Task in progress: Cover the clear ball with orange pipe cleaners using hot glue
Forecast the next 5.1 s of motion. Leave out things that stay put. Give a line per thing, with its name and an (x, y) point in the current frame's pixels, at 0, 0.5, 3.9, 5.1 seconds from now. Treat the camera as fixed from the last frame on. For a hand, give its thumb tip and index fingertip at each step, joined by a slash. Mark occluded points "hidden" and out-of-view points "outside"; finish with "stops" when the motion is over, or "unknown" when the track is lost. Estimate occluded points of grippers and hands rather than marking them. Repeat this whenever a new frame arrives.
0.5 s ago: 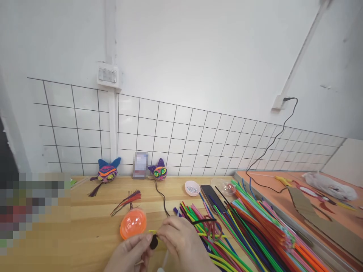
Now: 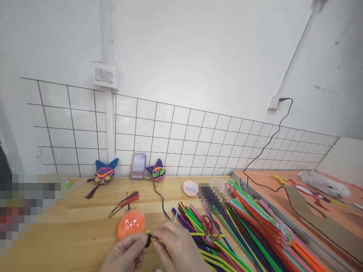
black pipe cleaner: (148, 240) (148, 240) (156, 251) (152, 245)
right hand: (157, 243)/(148, 240) (153, 242)/(148, 242) (159, 252)/(158, 261) (149, 240)/(153, 247)

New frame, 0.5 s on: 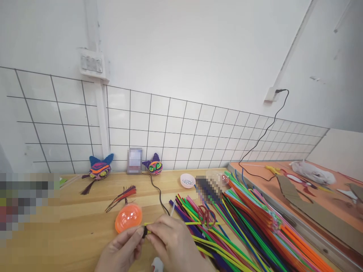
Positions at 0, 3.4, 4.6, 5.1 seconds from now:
black pipe cleaner: (145, 232) (152, 242) (148, 236) (149, 235)
left hand: (146, 230)/(146, 230) (155, 236)/(151, 249) (150, 232)/(148, 245) unknown
right hand: (150, 234)/(145, 233) (156, 242)/(155, 251) (145, 232)/(150, 238) (148, 232)/(154, 237)

